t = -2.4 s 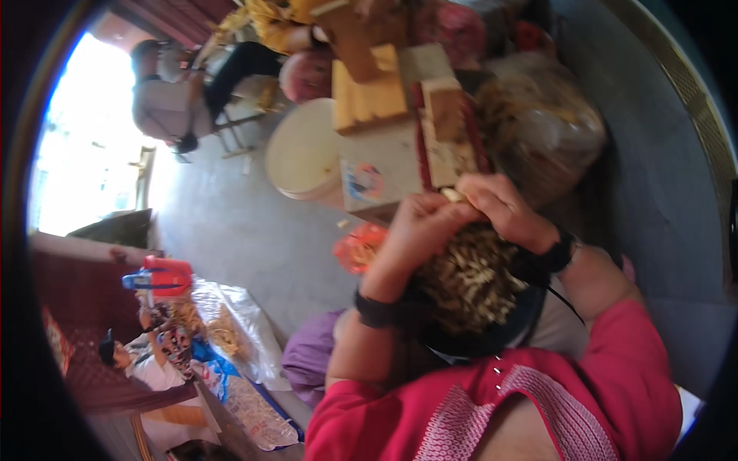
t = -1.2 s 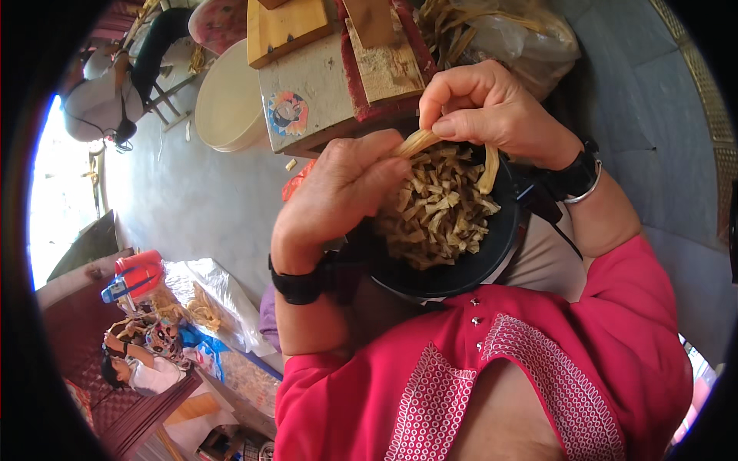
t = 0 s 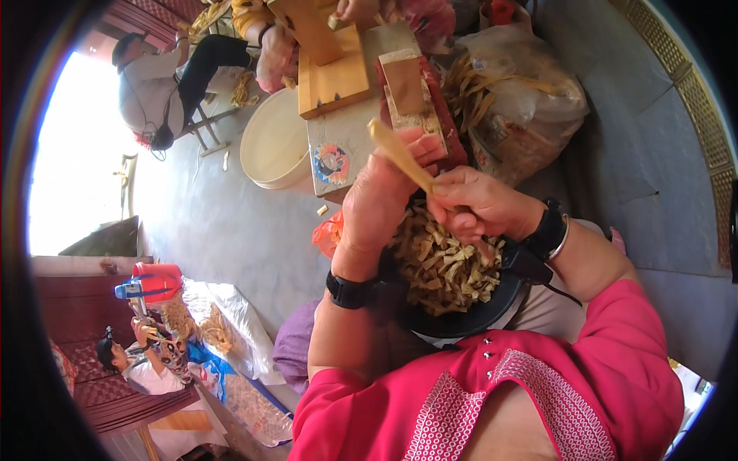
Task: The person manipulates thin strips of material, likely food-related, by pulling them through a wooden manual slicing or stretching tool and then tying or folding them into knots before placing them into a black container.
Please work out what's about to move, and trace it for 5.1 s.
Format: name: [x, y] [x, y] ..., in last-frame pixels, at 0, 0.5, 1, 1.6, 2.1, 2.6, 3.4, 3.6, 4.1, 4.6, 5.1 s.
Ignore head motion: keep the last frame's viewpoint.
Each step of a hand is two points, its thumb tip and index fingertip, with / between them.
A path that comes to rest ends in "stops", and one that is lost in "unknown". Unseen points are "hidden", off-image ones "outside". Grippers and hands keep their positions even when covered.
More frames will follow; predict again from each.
tan tofu skin strip: [409, 165] [380, 187] [424, 175] [427, 192] [423, 172] [435, 176] [411, 110] [410, 108] [464, 119] [423, 116] [414, 108]
left hand: [377, 146]/[417, 133] [338, 181]/[354, 170] [404, 194]/[406, 179] [413, 188]/[415, 188] [430, 192]/[422, 186] [408, 182]/[398, 213] [398, 124]/[390, 116] [398, 118]/[390, 115] [438, 172]/[421, 159] [397, 133]/[391, 121] [389, 123]/[379, 110]
right hand: [434, 187]/[445, 219] [398, 188]/[394, 209] [424, 169]/[428, 192] [434, 183]/[428, 188] [439, 165]/[431, 165] [464, 170]/[466, 178] [426, 104]/[432, 106] [427, 99]/[434, 103] [433, 103]/[436, 102] [437, 103]/[435, 107] [431, 99]/[426, 98]

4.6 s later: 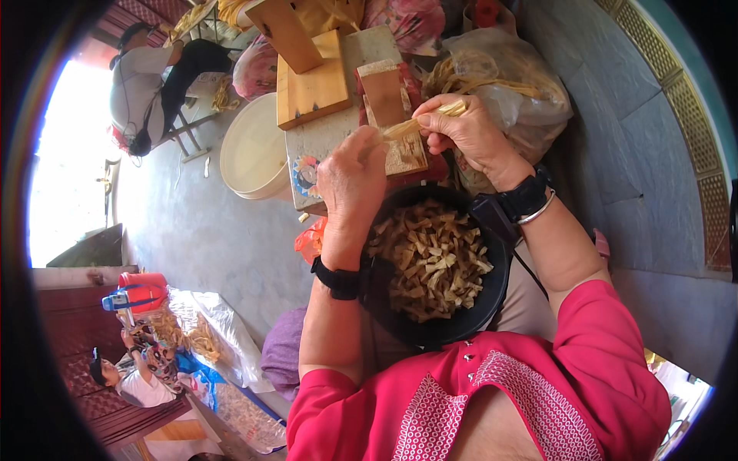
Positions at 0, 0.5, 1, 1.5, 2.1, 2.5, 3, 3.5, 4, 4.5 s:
tan tofu skin strip: [406, 128] [397, 119] [430, 120] [470, 147] [443, 251] [489, 317] [475, 308] [396, 298] hidden hidden
left hand: [379, 145]/[373, 133] [371, 134]/[361, 120] [356, 150]/[350, 145] [406, 243]/[412, 229] [421, 276]/[415, 271] [466, 340]/[454, 335] [461, 316]/[442, 324] [387, 290]/[391, 289] [316, 258]/[317, 263] [336, 257]/[338, 259]
right hand: [421, 115]/[418, 118] [414, 110]/[409, 108] [429, 112]/[430, 112] [449, 124]/[443, 138] [446, 290]/[438, 277] [475, 349]/[482, 348] [487, 279]/[486, 274] [403, 301]/[401, 298] [509, 194]/[500, 206] [584, 171]/[580, 177]

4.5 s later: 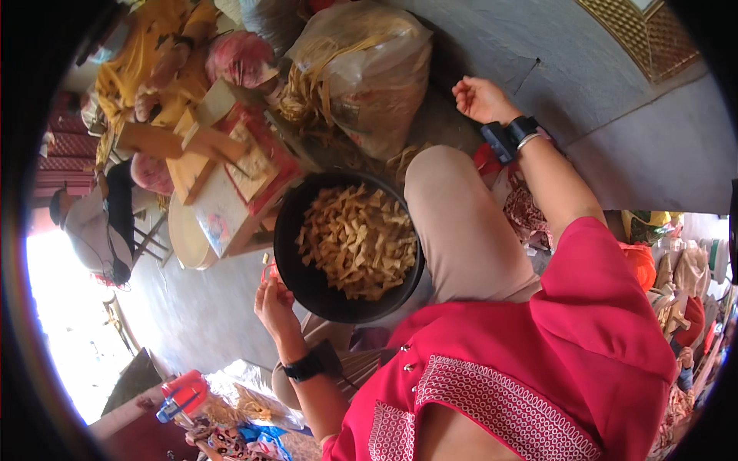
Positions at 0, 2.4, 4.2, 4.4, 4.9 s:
long tan tofu skin strip: hidden [336, 91] [205, 227] [234, 226] [244, 196]
left hand: [270, 278]/[273, 280] [211, 259]/[225, 253] [179, 224]/[196, 199] [179, 222]/[189, 214] [249, 197]/[249, 176]
right hand: [462, 76]/[461, 85] outside [226, 224]/[240, 233] [240, 222]/[261, 231] [252, 207]/[253, 199]

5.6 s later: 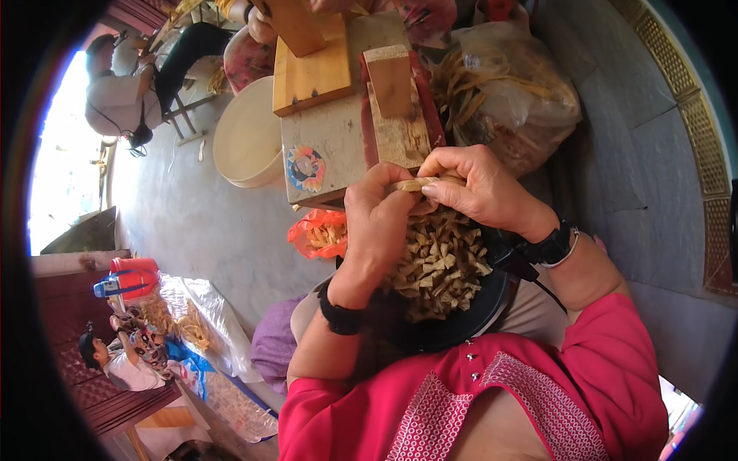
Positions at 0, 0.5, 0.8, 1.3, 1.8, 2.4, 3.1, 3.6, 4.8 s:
long tan tofu skin strip: [420, 183] [415, 174] [417, 185] [431, 192] [431, 191] [424, 128] [370, 200] [418, 181] [422, 210]
left hand: [412, 190]/[415, 183] [420, 189]/[404, 188] [391, 177]/[378, 210] [378, 204]/[373, 232] [412, 216]/[411, 210] [384, 146]/[378, 139] [274, 166]/[311, 153] [400, 198]/[407, 177] [406, 204]/[409, 201]
right hand: [427, 186]/[425, 187] [426, 173]/[416, 176] [437, 176]/[435, 188] [471, 174]/[474, 184] [446, 181]/[451, 184] [430, 115]/[439, 117] [406, 211]/[399, 221] [417, 177]/[421, 202] [436, 209]/[428, 211]

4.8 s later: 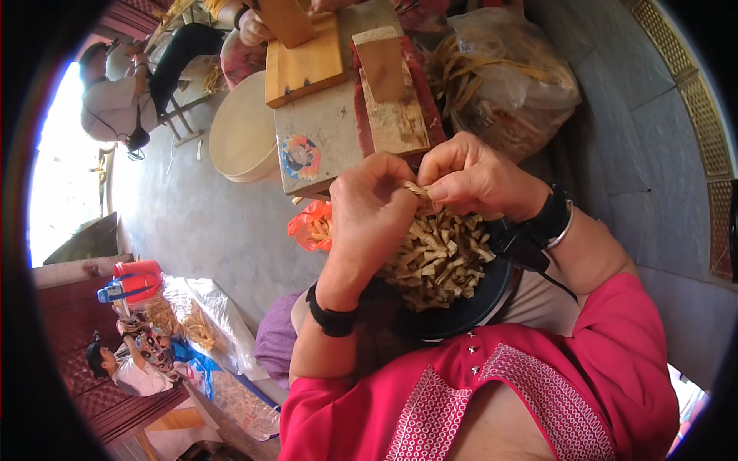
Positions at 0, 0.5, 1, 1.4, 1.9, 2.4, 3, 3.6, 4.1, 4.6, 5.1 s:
long tan tofu skin strip: [420, 192] [416, 173] [418, 169] [406, 123] [402, 109] [381, 159] [396, 172] [413, 179] [403, 171] [412, 177] [403, 158]
left hand: [403, 187]/[406, 184] [416, 189]/[400, 196] [390, 178]/[390, 204] [389, 137]/[379, 124] [376, 122]/[363, 110] [340, 133]/[382, 134] [409, 172]/[408, 133] [392, 184]/[393, 172] [375, 175]/[382, 171] [385, 172]/[381, 164] [346, 163]/[350, 216]
right hand: [434, 190]/[426, 193] [426, 172]/[421, 181] [452, 157]/[455, 169] [428, 119]/[434, 120] [412, 100]/[420, 100] [395, 161]/[396, 185] [397, 173]/[389, 161] [410, 163]/[416, 180] [404, 178]/[405, 175] [433, 164]/[420, 170] [440, 147]/[438, 156]

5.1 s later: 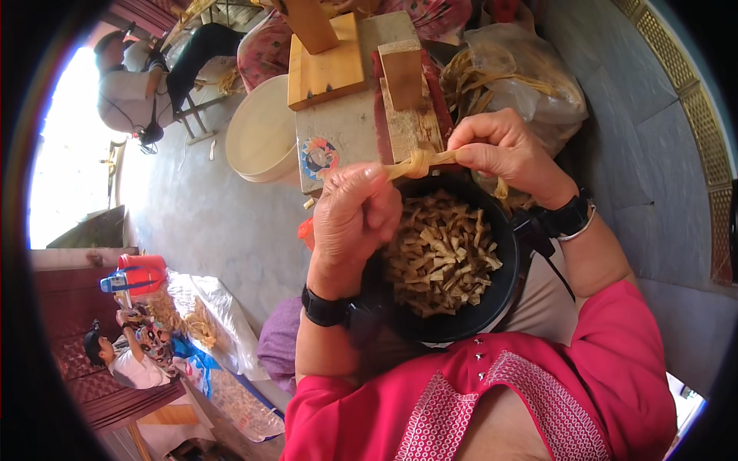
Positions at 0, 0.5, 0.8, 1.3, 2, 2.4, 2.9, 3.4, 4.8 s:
long tan tofu skin strip: [422, 161] [435, 185] [414, 117] [409, 143] [408, 163] [386, 177] [419, 155] [416, 183] [438, 192]
left hand: [370, 163]/[371, 213] [428, 200]/[421, 195] [398, 130]/[390, 121] [427, 163]/[411, 159] [378, 142]/[401, 139] [312, 163]/[332, 161] [402, 182]/[410, 160] [407, 180]/[406, 178] [433, 201]/[423, 195]
right hand: [456, 154]/[454, 162] [451, 178]/[457, 180] [435, 112]/[435, 113] [415, 129]/[423, 153] [420, 146]/[419, 184] [419, 185]/[397, 192] [423, 167]/[422, 184] [422, 186]/[422, 183] [451, 184]/[453, 185]

